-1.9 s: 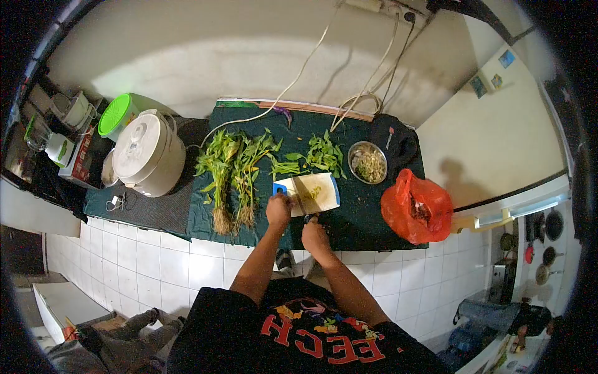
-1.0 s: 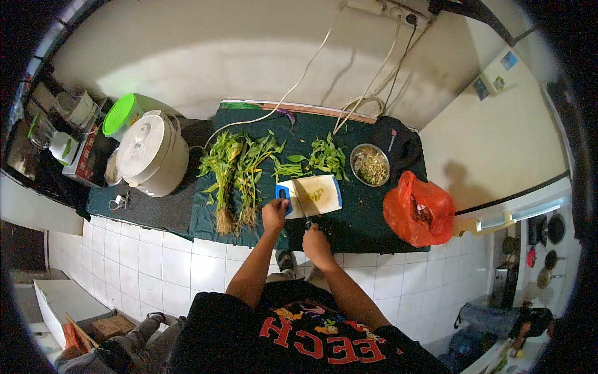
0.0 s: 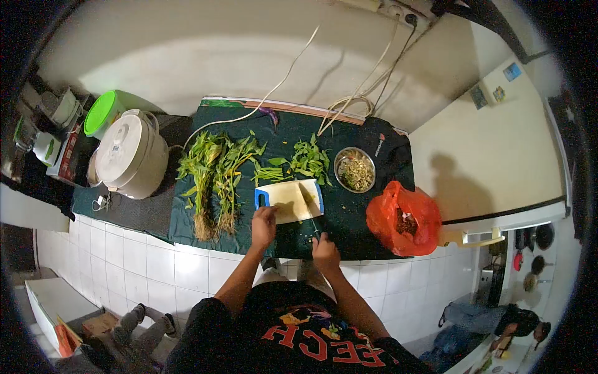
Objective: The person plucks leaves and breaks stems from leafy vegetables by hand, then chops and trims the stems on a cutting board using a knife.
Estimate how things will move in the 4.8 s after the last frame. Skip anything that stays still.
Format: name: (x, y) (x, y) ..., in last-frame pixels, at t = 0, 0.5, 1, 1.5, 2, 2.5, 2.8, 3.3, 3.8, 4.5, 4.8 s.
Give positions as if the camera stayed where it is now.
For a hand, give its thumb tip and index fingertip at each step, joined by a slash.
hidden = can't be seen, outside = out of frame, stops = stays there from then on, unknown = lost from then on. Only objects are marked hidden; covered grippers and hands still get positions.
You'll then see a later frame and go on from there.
kitchen knife with black handle: (309, 213) (324, 217) (329, 208) (332, 217) (333, 221) (324, 227) (312, 229) (303, 217) (312, 204) (296, 219) (298, 216)
short green vegetable stem: hidden hidden hidden hidden hidden hidden (274, 167) (277, 201) (284, 226) (284, 240) (285, 239)
left hand: (272, 213)/(276, 208) (298, 206)/(317, 196) (309, 224)/(330, 214) (313, 205)/(316, 187) (277, 175)/(280, 170) (271, 168)/(273, 165) (276, 173)/(274, 166) (278, 208)/(275, 201) (284, 230)/(283, 222) (286, 246)/(288, 234) (284, 244)/(288, 232)
right hand: (315, 239)/(323, 239) (334, 240)/(341, 232) (340, 227)/(335, 236) (344, 239)/(341, 248) (345, 245)/(344, 251) (336, 250)/(338, 254) (326, 252)/(330, 255) (317, 244)/(321, 244) (334, 253)/(319, 253) (327, 267)/(300, 251) (326, 267)/(298, 258)

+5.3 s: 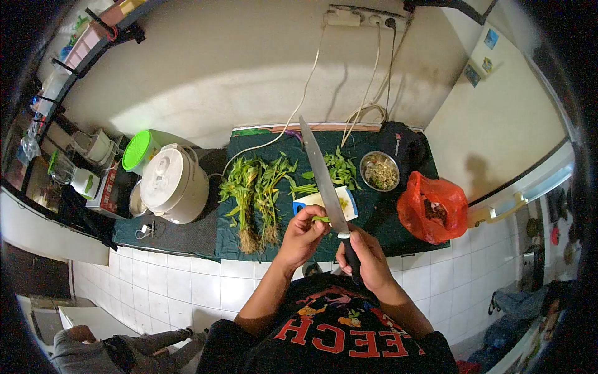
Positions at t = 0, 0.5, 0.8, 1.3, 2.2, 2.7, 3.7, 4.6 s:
kitchen knife with black handle: (329, 196) (328, 202) (329, 203) (325, 203) (317, 227) (331, 235) (338, 195) (329, 197)
short green vegetable stem: (321, 219) (320, 222) (323, 224) (322, 226) (314, 216) (326, 224) (340, 221) (335, 224)
left hand: (321, 222)/(324, 214) (322, 225)/(322, 217) (323, 226)/(322, 218) (322, 229)/(319, 221) (308, 209)/(309, 195) (319, 218)/(320, 204) (323, 209)/(327, 204) (319, 211)/(325, 205)
right hand: (354, 232)/(334, 223) (352, 239)/(332, 231) (353, 241)/(332, 230) (349, 244)/(330, 229) (334, 259)/(331, 266) (344, 262)/(335, 236) (355, 240)/(338, 223) (348, 243)/(339, 220)

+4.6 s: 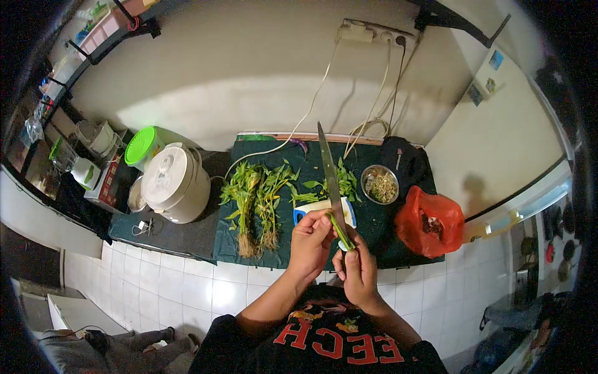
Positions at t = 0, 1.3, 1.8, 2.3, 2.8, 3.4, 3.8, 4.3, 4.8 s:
kitchen knife with black handle: (336, 205) (334, 202) (323, 211) (327, 200) (369, 182) (367, 166) (381, 176) (379, 190) (361, 197)
short green vegetable stem: (339, 231) (333, 233) (318, 225) (315, 236) (352, 202) (349, 193) (366, 202) (372, 206) (357, 207)
left hand: (324, 217)/(330, 212) (330, 231)/(330, 214) (313, 219)/(315, 213) (313, 235)/(311, 232) (347, 205)/(349, 199) (345, 193)/(344, 189) (363, 202)/(359, 201) (370, 206)/(365, 196) (343, 193)/(347, 185)
right hand: (352, 250)/(344, 227) (343, 235)/(339, 219) (332, 216)/(330, 225) (340, 204)/(329, 217) (388, 201)/(369, 223) (389, 202)/(356, 197) (405, 211)/(373, 200) (395, 232)/(379, 209) (373, 237)/(365, 209)

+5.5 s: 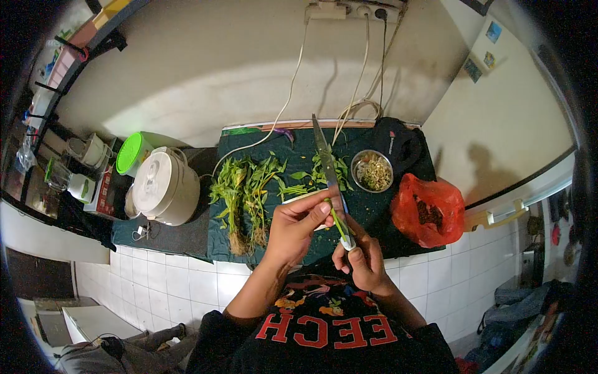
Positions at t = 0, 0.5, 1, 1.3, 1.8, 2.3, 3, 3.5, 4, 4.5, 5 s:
kitchen knife with black handle: (335, 198) (338, 196) (337, 196) (331, 200) (298, 200) (288, 191) (310, 205) (352, 189) (364, 171) (344, 172) (334, 181)
short green vegetable stem: (337, 222) (340, 222) (340, 224) (338, 232) (312, 232) (274, 220) (275, 229) (331, 220) (335, 219) (314, 207) (319, 205)
left hand: (327, 207)/(331, 191) (329, 209)/(331, 193) (323, 208)/(327, 196) (320, 214)/(324, 203) (298, 217)/(300, 207) (262, 204)/(265, 198) (260, 222)/(263, 220) (314, 229)/(315, 228) (324, 230)/(323, 221) (307, 211)/(309, 203) unknown
right hand: (353, 249)/(340, 213) (353, 246)/(339, 212) (350, 244)/(338, 215) (343, 246)/(334, 215) (311, 244)/(307, 220) (300, 207)/(292, 227) (321, 208)/(306, 216) (342, 225)/(351, 204) (348, 210)/(354, 201) (366, 199)/(333, 202) (360, 210)/(329, 223)

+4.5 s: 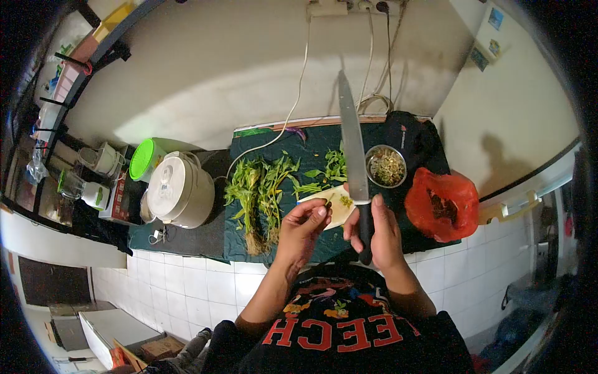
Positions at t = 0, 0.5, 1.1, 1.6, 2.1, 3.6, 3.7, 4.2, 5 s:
kitchen knife with black handle: (356, 170) (346, 180) (349, 184) (347, 187) (342, 188) (333, 203) (334, 205) (334, 205) (331, 215)
short green vegetable stem: (327, 206) (332, 204) (339, 202) (339, 202) (337, 206) (337, 225) (338, 225) (340, 225) (338, 231)
right hand: (379, 196)/(346, 200) (373, 208)/(342, 222) (376, 213)/(347, 217) (373, 220)/(345, 209) (369, 224)/(343, 208) (364, 250)/(340, 222) (364, 251)/(340, 223) (361, 252)/(342, 225) (360, 262)/(341, 225)

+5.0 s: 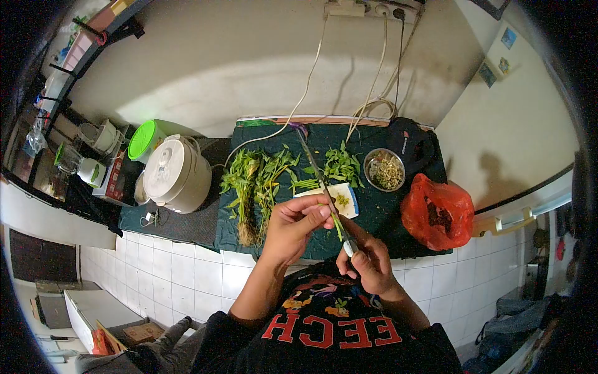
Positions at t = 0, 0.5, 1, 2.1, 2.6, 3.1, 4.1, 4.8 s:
kitchen knife with black handle: (332, 205) (333, 204) (331, 204) (342, 191) (341, 188) (337, 197) (329, 207) (319, 204)
short green vegetable stem: (336, 223) (333, 218) (328, 217) (344, 208) (340, 207) (342, 219) (337, 241) (331, 239)
left hand: (322, 212)/(328, 200) (323, 215)/(323, 196) (317, 211)/(322, 194) (333, 200)/(337, 185) (326, 194)/(329, 183) (329, 204)/(332, 191) (322, 218)/(327, 205) (317, 220)/(320, 207)
right hand: (357, 254)/(340, 217) (358, 256)/(340, 220) (353, 253)/(335, 216) (363, 238)/(342, 208) (362, 239)/(342, 205) (355, 245)/(339, 217) (349, 256)/(331, 223) (339, 254)/(324, 225)

